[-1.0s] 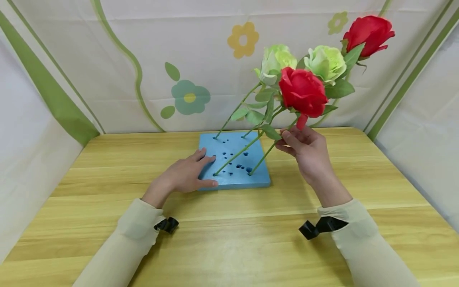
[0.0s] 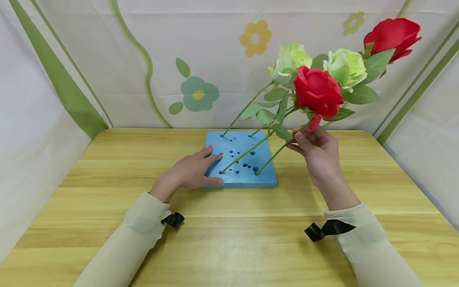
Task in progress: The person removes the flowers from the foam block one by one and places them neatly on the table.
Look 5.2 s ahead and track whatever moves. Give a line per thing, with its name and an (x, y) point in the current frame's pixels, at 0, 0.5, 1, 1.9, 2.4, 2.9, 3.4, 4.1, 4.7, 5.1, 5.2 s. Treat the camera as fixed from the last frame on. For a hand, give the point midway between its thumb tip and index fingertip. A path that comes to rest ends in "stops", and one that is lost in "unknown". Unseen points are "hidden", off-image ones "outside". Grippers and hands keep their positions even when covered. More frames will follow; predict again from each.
red rose with long stem: (346, 90) (349, 89) (351, 93) (346, 103) (346, 103) (355, 98) (338, 115) (325, 125) (306, 132) (302, 136) (301, 136)
right hand: (297, 132) (302, 130) (307, 130) (308, 129) (307, 130) (317, 125) (318, 127) (311, 132) (301, 139) (297, 142) (297, 143)

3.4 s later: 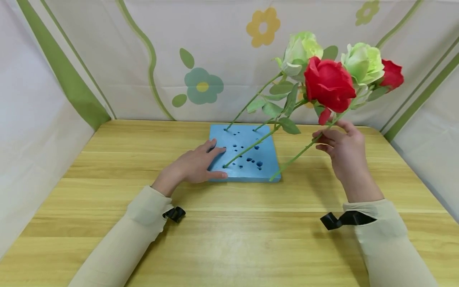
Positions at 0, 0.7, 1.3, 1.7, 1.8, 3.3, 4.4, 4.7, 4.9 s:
red rose with long stem: (348, 111) (333, 121) (314, 128) (309, 132) (308, 132) (297, 138) (298, 154) stops
right hand: (326, 123) (318, 128) (307, 135) (303, 138) (303, 139) (292, 146) (304, 158) (295, 142) (278, 135)

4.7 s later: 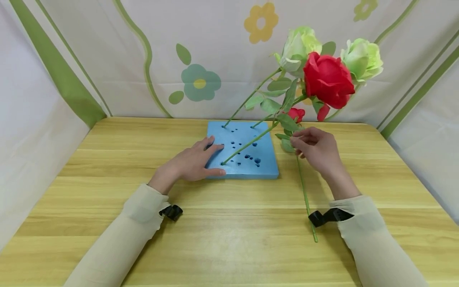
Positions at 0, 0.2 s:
right hand: (293, 139) (276, 132)

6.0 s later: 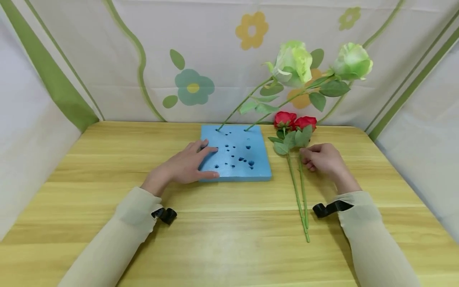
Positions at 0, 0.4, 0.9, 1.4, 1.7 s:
right hand: (303, 151) (304, 133) (289, 120) (282, 113) (280, 110)

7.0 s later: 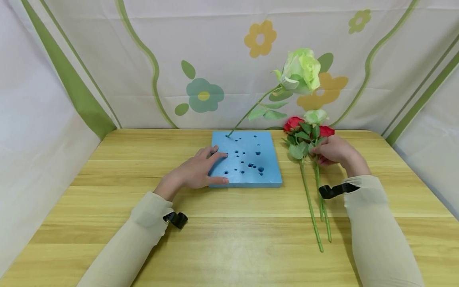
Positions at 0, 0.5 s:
right hand: (313, 155) (314, 138)

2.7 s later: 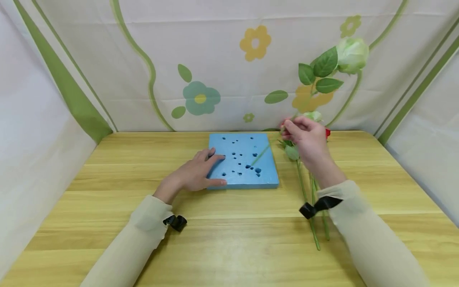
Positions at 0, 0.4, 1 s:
pale green rose with long stem: (316, 92) (331, 121) (332, 143)
right hand: (285, 121) (322, 145) (329, 161)

